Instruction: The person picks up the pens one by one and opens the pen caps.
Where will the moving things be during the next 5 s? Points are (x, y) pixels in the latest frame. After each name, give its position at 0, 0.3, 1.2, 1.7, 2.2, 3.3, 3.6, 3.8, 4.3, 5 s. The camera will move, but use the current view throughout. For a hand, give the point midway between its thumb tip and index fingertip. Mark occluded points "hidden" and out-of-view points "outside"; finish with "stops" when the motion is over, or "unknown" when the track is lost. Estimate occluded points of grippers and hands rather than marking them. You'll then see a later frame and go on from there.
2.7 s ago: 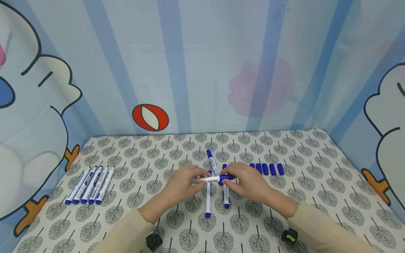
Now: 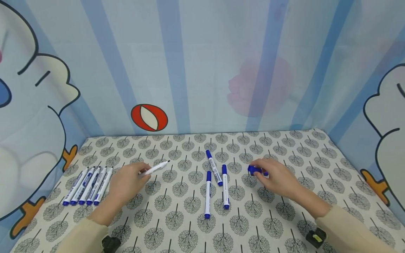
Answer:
white marker pen: (152, 170) (142, 168) (125, 171) (121, 175) (118, 179) (114, 179) (114, 179) (114, 179) (115, 176) hidden
blue pen cap: (254, 169) (258, 169) (264, 169) (268, 168) (272, 166) (278, 164) (278, 164) (278, 164) (282, 164) (286, 164)
left hand: (154, 170) (146, 168) (130, 172) (127, 178) (124, 181) (119, 182) (118, 182) (118, 182) (121, 177) (136, 172)
right hand: (248, 167) (250, 167) (257, 167) (260, 166) (264, 165) (271, 162) (271, 163) (272, 163) (276, 163) (278, 161)

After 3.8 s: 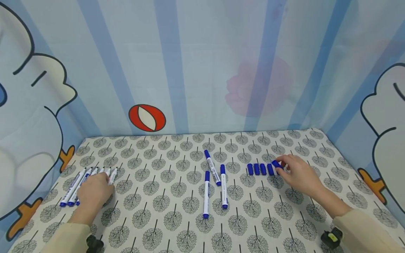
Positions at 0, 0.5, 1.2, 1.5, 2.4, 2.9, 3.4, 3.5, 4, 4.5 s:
blue pen cap: (277, 164) (280, 164) (284, 164) (284, 164) (285, 166) stops
left hand: (116, 183) (119, 178) (134, 172) (141, 172) (161, 175) (169, 177) (177, 178) (179, 178) (191, 180) (200, 181)
right hand: (270, 163) (274, 163) (277, 161) (277, 162) (277, 163) (278, 161) (278, 158) (277, 157) (269, 157) (259, 158)

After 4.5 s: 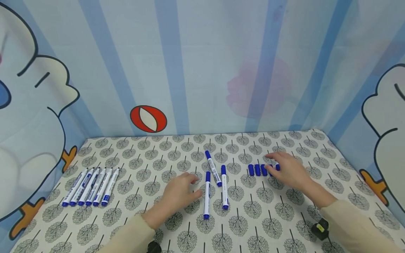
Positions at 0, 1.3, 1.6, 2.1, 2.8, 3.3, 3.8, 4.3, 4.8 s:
white marker pen: (207, 198) (205, 197) (202, 197) (197, 191) (190, 186) (191, 183) (196, 182) (203, 181) (205, 181)
blue pen cap: (208, 176) (209, 177) (209, 178) (205, 178) (203, 177) (205, 177) (213, 177) (221, 179) (225, 178)
left hand: (200, 181) (207, 189) (205, 189) (198, 187) (192, 184) (190, 180) (195, 179) (202, 178) (206, 177)
right hand: (260, 159) (245, 165) (245, 166) (245, 166) (244, 166) (238, 166) (229, 169) (221, 173) (219, 175)

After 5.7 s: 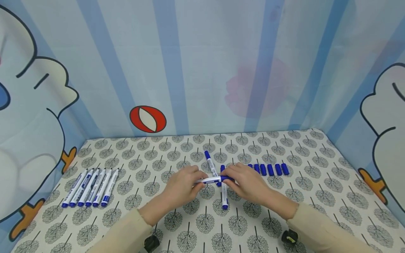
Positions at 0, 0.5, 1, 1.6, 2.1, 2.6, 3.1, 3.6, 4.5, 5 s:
white marker pen: (208, 181) (208, 181) (210, 182) (179, 176) (165, 175) (151, 173) (140, 172) (130, 173) (123, 179) (124, 181)
blue pen cap: (227, 179) (227, 179) (227, 180) (250, 170) (250, 169) (252, 170) (255, 169) stops
left hand: (205, 177) (206, 178) (205, 177) (176, 174) (165, 173) (152, 173) (144, 172) (135, 173) (128, 182) (128, 185)
right hand: (220, 175) (220, 176) (223, 176) (242, 168) (244, 167) (246, 168) (248, 167) stops

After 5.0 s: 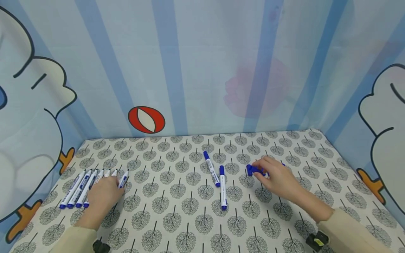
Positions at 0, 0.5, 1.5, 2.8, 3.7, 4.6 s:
white marker pen: (122, 182) (119, 182) (118, 182) hidden (115, 189) (115, 189)
blue pen cap: (256, 169) (257, 169) (256, 169) (267, 162) (281, 158) (291, 162)
left hand: (127, 186) (125, 186) (123, 184) (151, 174) (171, 177) (191, 178)
right hand: (249, 168) (250, 168) (249, 169) (260, 161) (273, 157) (282, 159)

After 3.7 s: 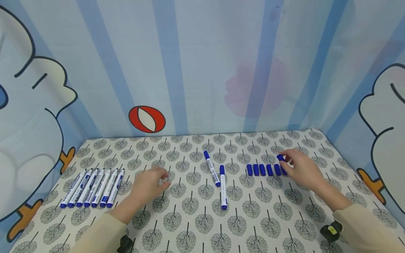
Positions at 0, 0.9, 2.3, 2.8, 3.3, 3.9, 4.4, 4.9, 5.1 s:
blue pen cap: (281, 158) (291, 162) (290, 165) (291, 165) (290, 166) (291, 168) hidden hidden hidden
left hand: (171, 177) (191, 178) (206, 167) (208, 166) (211, 167) (209, 168) (208, 166) (206, 165) (204, 167)
right hand: (274, 157) (282, 159) (283, 163) (282, 162) (283, 161) (285, 157) (282, 156) (278, 155) (274, 155)

